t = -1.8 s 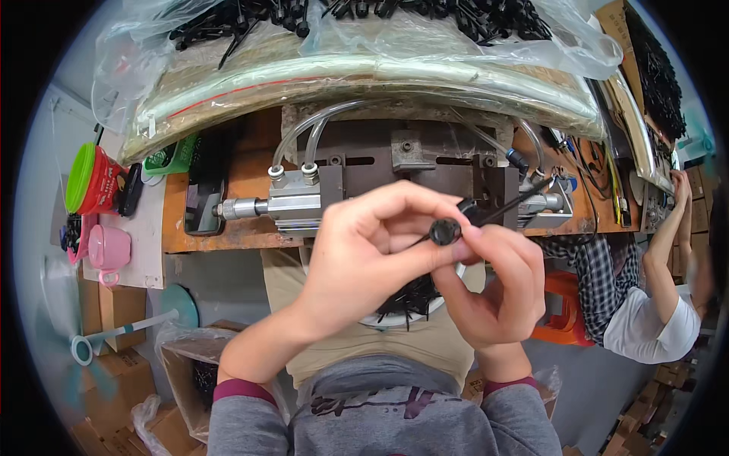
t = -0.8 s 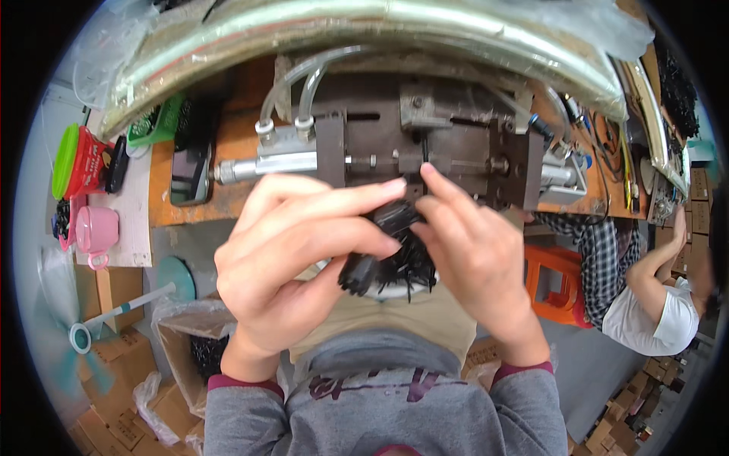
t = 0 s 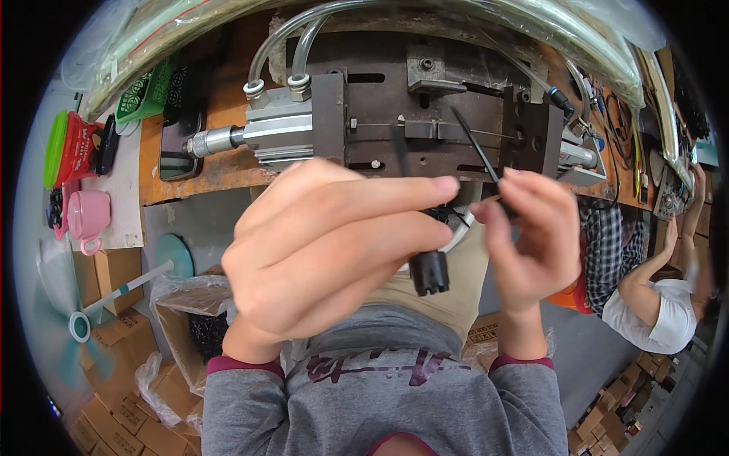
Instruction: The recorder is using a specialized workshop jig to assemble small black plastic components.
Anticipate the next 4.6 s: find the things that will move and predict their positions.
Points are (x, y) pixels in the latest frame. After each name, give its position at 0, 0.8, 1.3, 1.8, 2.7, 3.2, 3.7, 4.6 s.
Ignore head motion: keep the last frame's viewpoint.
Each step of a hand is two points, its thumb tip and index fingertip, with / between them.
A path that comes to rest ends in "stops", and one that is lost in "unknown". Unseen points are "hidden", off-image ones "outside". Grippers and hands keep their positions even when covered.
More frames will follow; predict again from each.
black plastic wand with cap: (487, 165) (435, 125) hidden hidden hidden hidden hidden hidden
black plastic wand with cap: (426, 260) (368, 159) (435, 122) (434, 119) hidden hidden hidden hidden
bunch of black plastic wands: hidden hidden hidden hidden outside hidden (578, 6) outside
black plastic wand with cap: hidden hidden hidden hidden hidden hidden (495, 38) (433, 123)
left hand: (390, 242)/(421, 223) (392, 237)/(390, 188) (429, 208)/(433, 183) (425, 201)/(430, 181) (445, 277)/(448, 234) (430, 101)/outside (461, 85)/(471, 8) (428, 202)/(434, 179)
right hand: (486, 203)/(503, 178) (418, 196)/(434, 164) outside outside outside unknown

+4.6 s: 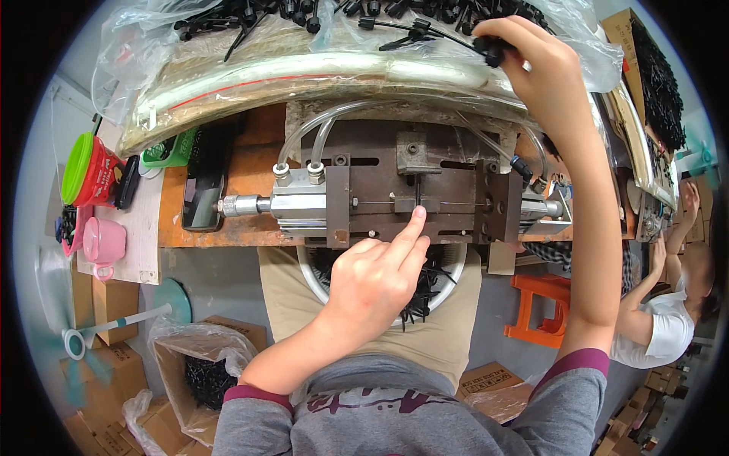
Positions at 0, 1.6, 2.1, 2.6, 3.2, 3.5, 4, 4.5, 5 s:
bunch of black plastic wands: (490, 49) (515, 249) (550, 247) (527, 239) (418, 207) (418, 196) hidden hidden hidden
black plastic wand with cap: hidden (469, 241) (432, 313) (420, 197) hidden hidden hidden hidden hidden
black plastic wand with cap: hidden hidden hidden hidden hidden hidden (450, 264) (417, 207) (419, 200)
black plastic wand with cap: hidden hidden hidden hidden hidden hidden (429, 172) (365, 216) (391, 201)
left hand: (415, 262)/(419, 243) (416, 273)/(422, 244) (429, 321)/(441, 286) (414, 265)/(416, 245) (422, 39)/(420, 23) (391, 40)/(397, 32) (421, 243)/(446, 219) (396, 287)/(400, 232) (390, 282)/(396, 242)
right hand: (508, 52)/(484, 28) (485, 252)/(491, 238) (513, 235)/(515, 218) (534, 260)/(535, 207) (419, 267)/(424, 253) (418, 262)/(423, 250) (451, 285)/(463, 234) (422, 267)/(422, 248) (431, 215)/(440, 189)

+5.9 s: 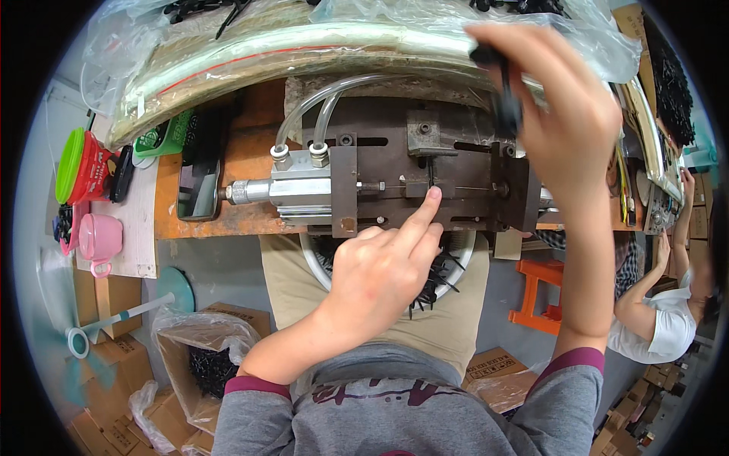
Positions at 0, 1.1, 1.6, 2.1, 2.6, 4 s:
black plastic wand with cap: (485, 56) (430, 182) hidden hidden hidden hidden
black plastic wand with cap: (507, 105) (557, 252) (433, 211) (430, 176) hidden hidden
black plastic wand with cap: hidden hidden hidden hidden (409, 151) (429, 175)
left hand: (427, 251)/(431, 229) (423, 255)/(430, 231) outside outside (407, 240)/(419, 198) (427, 249)/(427, 232)
right hand: (502, 69)/(477, 38) (532, 301)/(554, 199) (432, 260)/(439, 246) (426, 250)/(434, 231) outside (502, 3)/(504, 1)

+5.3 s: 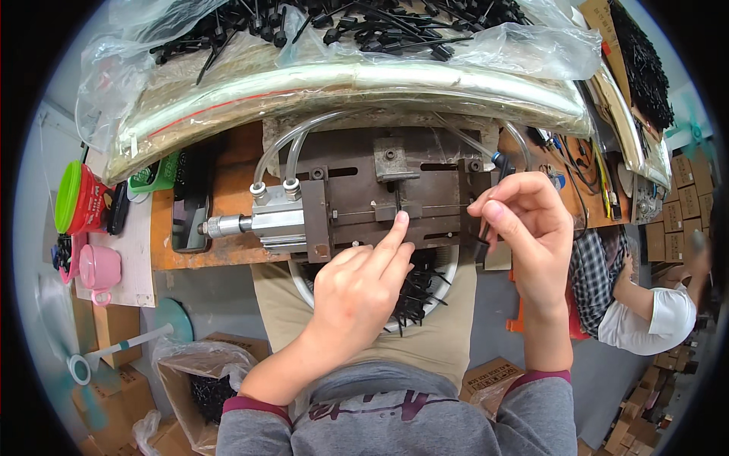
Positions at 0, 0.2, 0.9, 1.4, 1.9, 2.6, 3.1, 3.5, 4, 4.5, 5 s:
black plastic wand with cap: (490, 217) (480, 213) (400, 205) (401, 200) hidden hidden hidden hidden hidden hidden hidden
bunch of black plastic wands: hidden hidden hidden (476, 8) (470, 89) (459, 31) (497, 19) (466, 197) (497, 179) (490, 223) (469, 230)
black plastic wand with cap: hidden hidden hidden hidden (415, 138) (399, 207) (398, 203) hidden hidden hidden hidden
black plastic wand with cap: hidden hidden hidden hidden hidden hidden hidden (432, 232) (400, 221) (398, 204) hidden
left hand: (400, 274)/(402, 252) (404, 272)/(403, 246) (398, 272)/(400, 255) (401, 269)/(400, 253) (395, 205)/(384, 145) (404, 276)/(402, 258) (404, 270)/(400, 250) (416, 274)/(413, 223) (402, 286)/(406, 262) (399, 271)/(403, 250) (386, 296)/(396, 276)
right hand: (484, 209)/(494, 196) (466, 222)/(498, 196) (424, 39)/(407, 11) (458, 6)/(468, 13) (444, 80)/(429, 76) (460, 39)/(455, 26) (478, 47)/(473, 28) (467, 175)/(449, 183) (503, 166)/(478, 164) (467, 221)/(464, 215) (432, 235)/(424, 224)

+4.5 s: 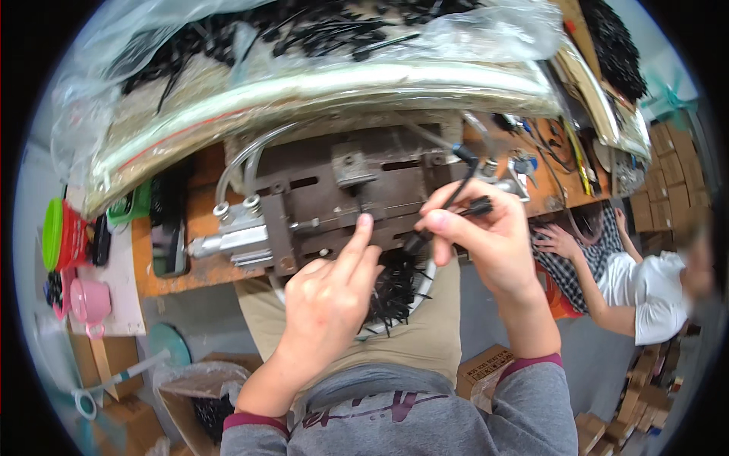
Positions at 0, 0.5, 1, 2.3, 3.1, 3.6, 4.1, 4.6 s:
pink lidded mug: (90, 300) (90, 300) (90, 300) (90, 300) (90, 300) (90, 300) (83, 304) (272, 102)
bunch of black plastic wands: (453, 217) (442, 227) hidden hidden (404, 265) (412, 277) (392, 279) (397, 293)
left hand: (372, 274)/(372, 253) (361, 300)/(365, 280) (333, 246)/(341, 222) (406, 283)/(400, 274) (299, 302)/(287, 302) (94, 310)/(100, 316) (77, 340)/(83, 335) (96, 163)/(142, 172)
right hand: (429, 217)/(426, 211) (394, 235)/(386, 225) (416, 220)/(372, 197) (420, 224)/(426, 195) (415, 268)/(421, 248) (415, 277)/(422, 259) (390, 295)/(398, 274) (382, 327)/(390, 307)

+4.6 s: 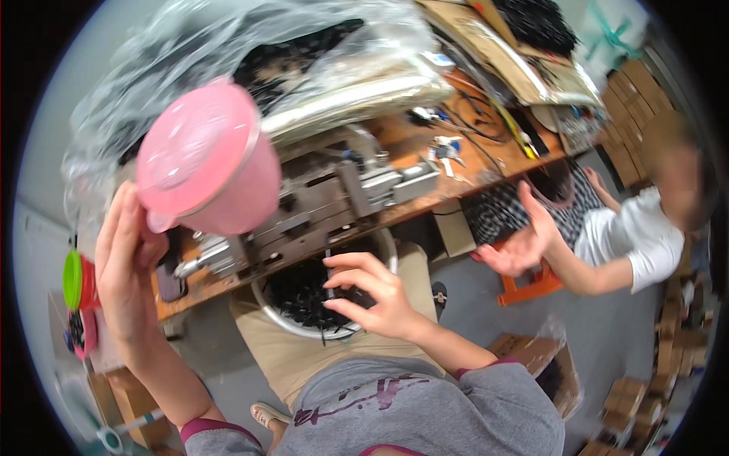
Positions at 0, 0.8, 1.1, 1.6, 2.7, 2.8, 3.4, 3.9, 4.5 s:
pink lidded mug: (211, 160) (560, 181) hidden hidden hidden hidden hidden hidden hidden
bunch of black plastic wands: (330, 274) hidden hidden (315, 234) (281, 244) (281, 244) hidden hidden hidden
black plastic wand with cap: hidden hidden hidden (268, 109) (268, 109) (268, 109) (276, 128) (308, 219) (292, 221)
left hand: (127, 200)/(150, 204) (568, 157)/(551, 173) (576, 198)/(577, 155) (238, 104)/(234, 90) (233, 137)/(231, 126) (233, 148)/(230, 135) (318, 265)/(312, 251) (256, 183)/(246, 176) (241, 114)/(239, 105)
right hand: (330, 307)/(330, 288) (337, 293)/(346, 279) (354, 295)/(357, 275) (331, 273)/(326, 258) (304, 155)/(304, 134) (299, 136)/(301, 116) (289, 145)/(290, 125) (338, 252)/(327, 236) (323, 260)/(317, 248)

